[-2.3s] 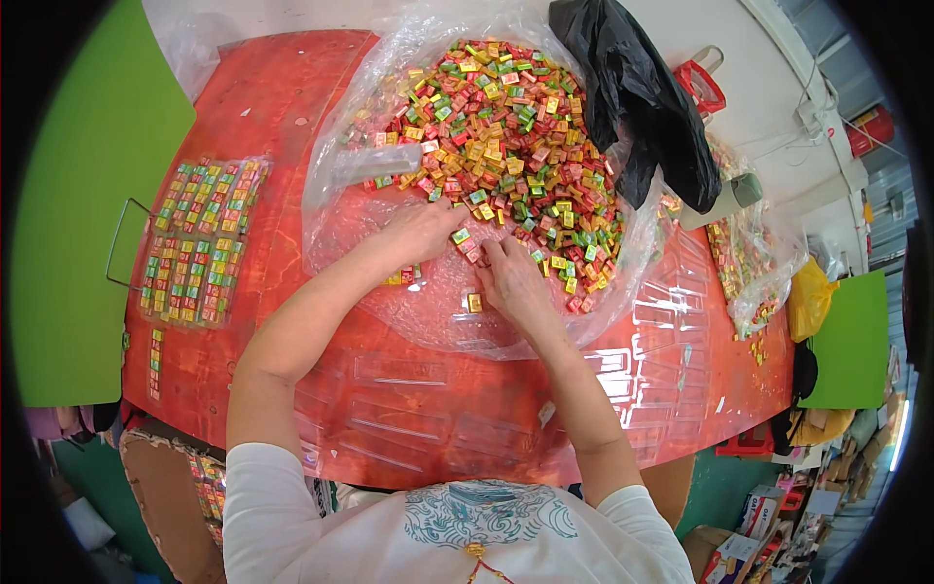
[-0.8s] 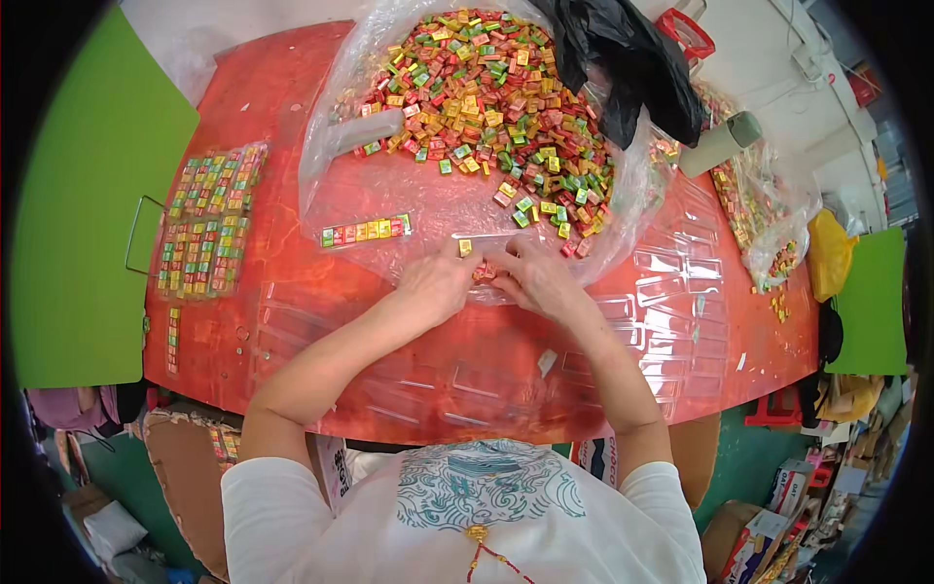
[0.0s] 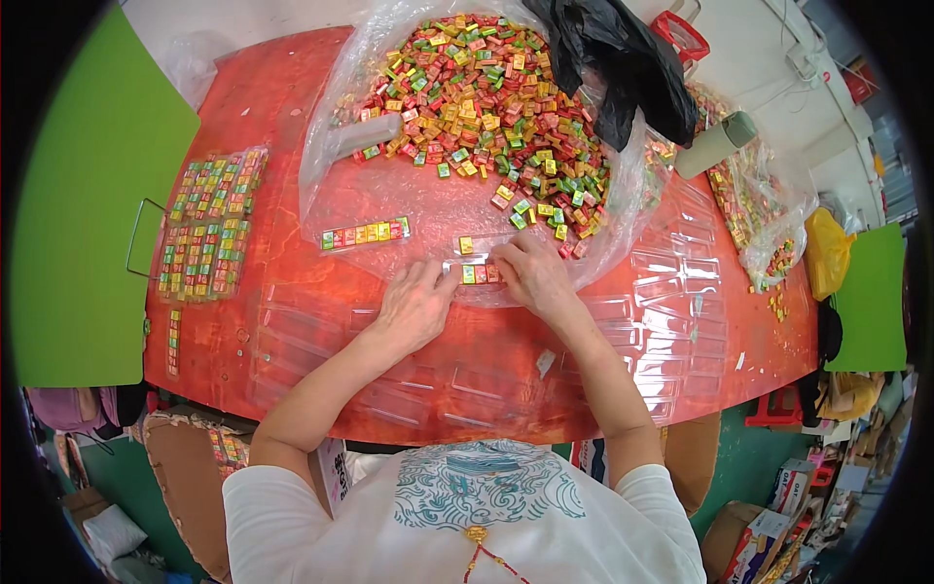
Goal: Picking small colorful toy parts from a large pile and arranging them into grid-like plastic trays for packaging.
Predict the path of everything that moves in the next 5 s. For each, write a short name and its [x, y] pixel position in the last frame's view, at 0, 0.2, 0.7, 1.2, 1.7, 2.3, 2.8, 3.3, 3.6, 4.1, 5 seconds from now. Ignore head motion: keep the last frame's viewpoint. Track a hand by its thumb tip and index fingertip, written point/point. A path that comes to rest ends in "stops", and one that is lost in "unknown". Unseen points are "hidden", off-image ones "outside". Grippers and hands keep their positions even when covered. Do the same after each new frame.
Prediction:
clear tray of colorful pieces: [479, 273] [475, 275] [491, 273] [497, 271] [501, 269] [502, 268] [494, 267] [496, 272] [491, 270] [471, 268] [464, 273]
left hand: [446, 292]/[456, 269] [441, 290]/[450, 268] [485, 306]/[492, 274] [485, 308]/[492, 274] [480, 303]/[497, 272] [517, 309]/[528, 268] [499, 292]/[503, 275] [500, 289]/[503, 271] [484, 259]/[486, 244] [438, 244]/[445, 230] [496, 206]/[510, 181]
right hand: [499, 264]/[498, 254] [489, 246]/[488, 235] [532, 272]/[532, 262] [561, 255]/[568, 247] [551, 262]/[555, 247] [542, 265]/[547, 248] [523, 278]/[522, 259] [528, 294]/[530, 277] [523, 289]/[522, 281] [510, 286]/[506, 275] [527, 209]/[530, 205]

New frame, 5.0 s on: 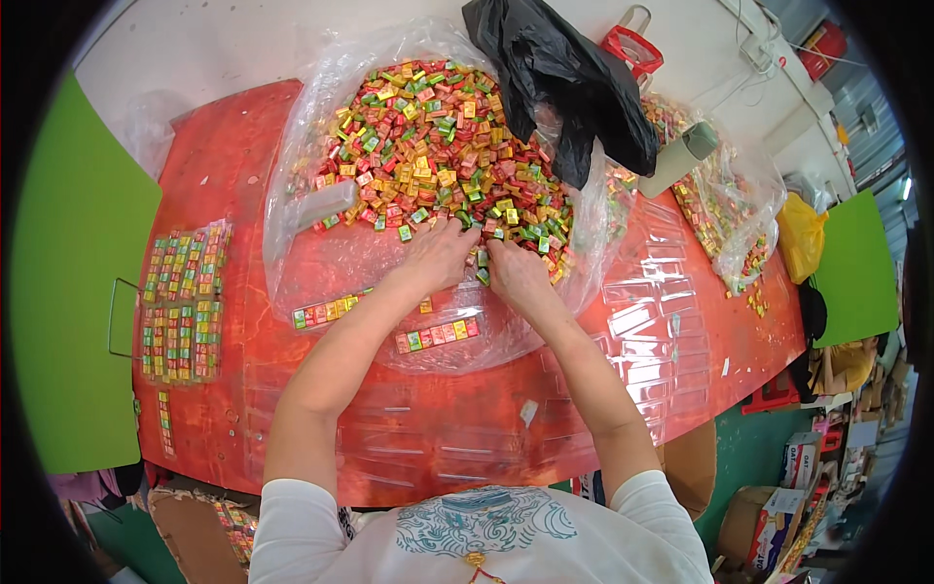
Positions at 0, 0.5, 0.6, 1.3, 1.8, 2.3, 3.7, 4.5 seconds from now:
left hand: [463, 259]/[474, 232] [425, 271]/[424, 237] [421, 267]/[411, 237] [426, 262]/[406, 236] [429, 260]/[407, 238] [424, 259]/[403, 240] [429, 272]/[440, 251] [445, 311]/[451, 275]
right hand: [494, 258]/[497, 253] [464, 252]/[461, 240] [470, 259]/[469, 239] [472, 256]/[473, 250] [474, 271]/[489, 268] [474, 253]/[484, 244] [463, 269]/[462, 253] [492, 303]/[494, 280]

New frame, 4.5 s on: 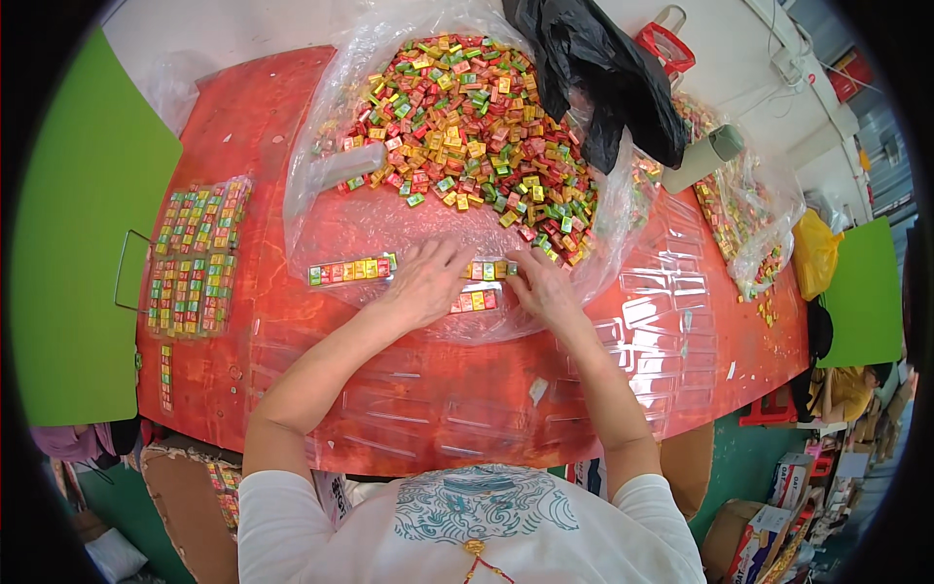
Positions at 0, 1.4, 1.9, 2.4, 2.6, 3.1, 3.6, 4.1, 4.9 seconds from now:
clear tray of colorful pieces: [477, 270] [460, 268] [480, 268] [480, 267] [475, 268] [468, 265] [467, 262] [458, 302] [365, 265]
left hand: [462, 282]/[471, 246] [439, 279]/[441, 249] [487, 288]/[508, 261] [483, 276]/[498, 247] [469, 250]/[481, 222] [464, 283]/[473, 247] [459, 278]/[477, 242] [449, 320]/[475, 276] [345, 286]/[360, 237]
right hand: [509, 279]/[513, 256] [472, 265]/[480, 254] [527, 264]/[540, 256] [516, 274]/[520, 260] [510, 276]/[513, 256] [505, 262]/[503, 248] [498, 275]/[500, 250] [491, 321]/[486, 283] [393, 279]/[380, 240]

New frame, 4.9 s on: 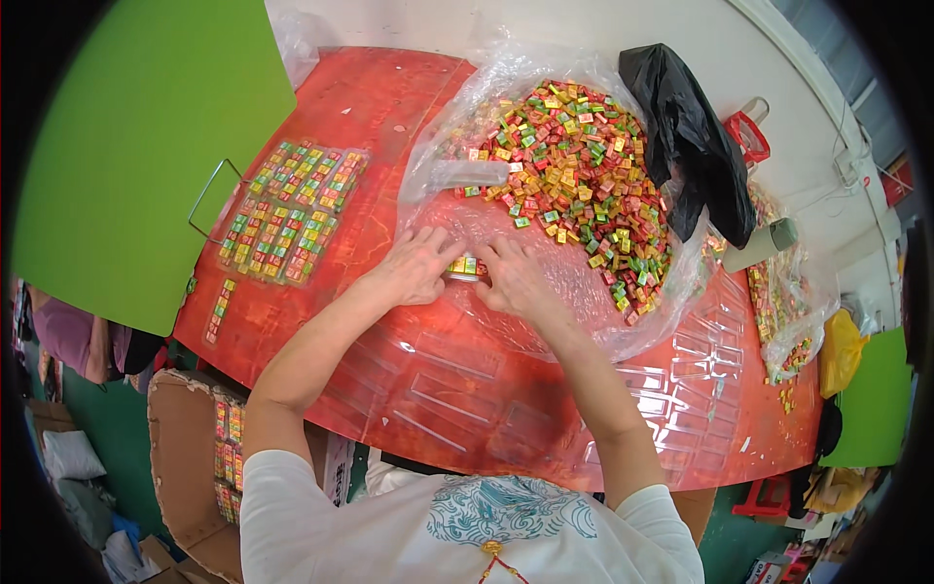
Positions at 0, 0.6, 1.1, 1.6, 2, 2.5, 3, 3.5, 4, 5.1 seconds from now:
clear tray of colorful pieces: [461, 266] [469, 266] [466, 272] [457, 277] [367, 207] [379, 185] [370, 182] [368, 184] stops
left hand: [436, 279]/[465, 240] [450, 281]/[473, 240] [462, 288]/[468, 256] [443, 292]/[460, 252] [369, 226]/[366, 191] [389, 199]/[371, 172] [399, 187]/[395, 156] [399, 200]/[404, 169] [394, 211]/[404, 185] [463, 180]/[479, 154]
right hand: [484, 286]/[482, 248] [503, 240]/[503, 225] [485, 292]/[475, 237] [501, 292]/[511, 236] [504, 295]/[515, 245] [504, 299]/[511, 259] [504, 298]/[508, 263] [502, 297]/[506, 266] [503, 299]/[507, 267] [582, 322]/[586, 301]

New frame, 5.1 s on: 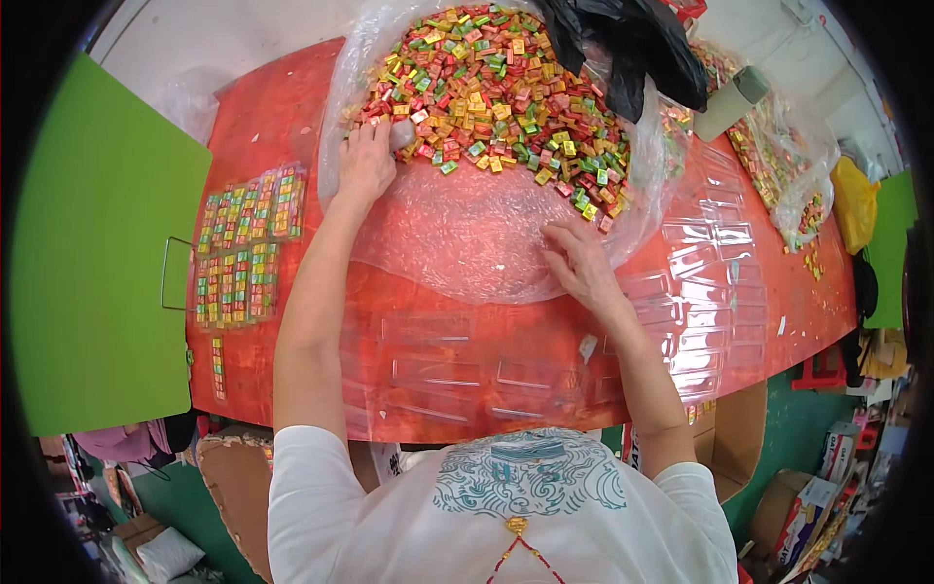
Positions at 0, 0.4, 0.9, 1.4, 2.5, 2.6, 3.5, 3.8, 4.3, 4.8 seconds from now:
stack of empty clear trays: [379, 137] [411, 168] [466, 248] [472, 270] [473, 271] [472, 273] [483, 284] [466, 278] [471, 281] [464, 284]
left hand: [382, 156]/[386, 124] [423, 187]/[411, 149] [476, 243]/[466, 213] [485, 262]/[477, 234] [482, 272]/[477, 240] [481, 273]/[476, 240] [498, 288]/[494, 246] [477, 281]/[477, 248] [486, 284]/[482, 243] [478, 289]/[477, 247]
right hand: [550, 253]/[547, 229] [509, 263]/[503, 239] [477, 272]/[477, 273] [487, 279]/[482, 284] [546, 245]/[553, 242] [546, 245]/[552, 243] [494, 265]/[490, 272] [524, 222]/[529, 226] [482, 268]/[477, 271] [475, 269]/[470, 274]

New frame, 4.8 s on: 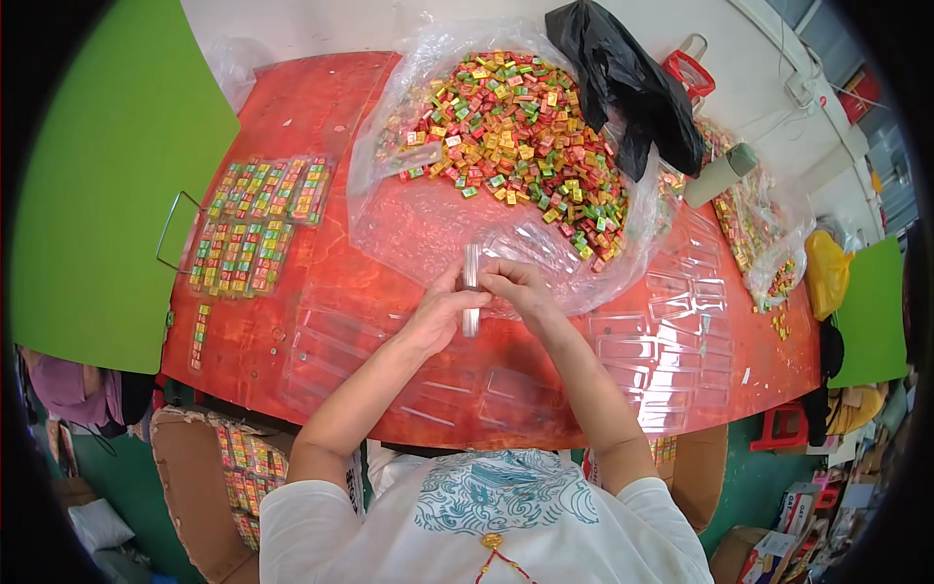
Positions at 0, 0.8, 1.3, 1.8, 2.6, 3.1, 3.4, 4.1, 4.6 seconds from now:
stack of empty clear trays: [471, 289] [439, 273] [438, 277] [421, 281] [414, 280] [397, 279] [413, 280] [382, 286] [397, 291]
empty clear plastic tray: hidden hidden hidden hidden [443, 274] [420, 223] hidden hidden hidden
left hand: [484, 296]/[484, 261] [452, 272]/[445, 243] [444, 273]/[450, 249] [433, 276]/[427, 255] [425, 276]/[425, 253] [404, 281]/[402, 254] [421, 280]/[421, 251] [386, 285]/[381, 263] [404, 290]/[398, 261]
right hand: [482, 279]/[475, 284] [459, 239]/[462, 239] [450, 258]/[447, 265] [448, 257]/[452, 250] [446, 243]/[446, 251] [417, 220]/[422, 216] [413, 262]/[414, 271] [409, 225]/[411, 219] [404, 257]/[409, 253]

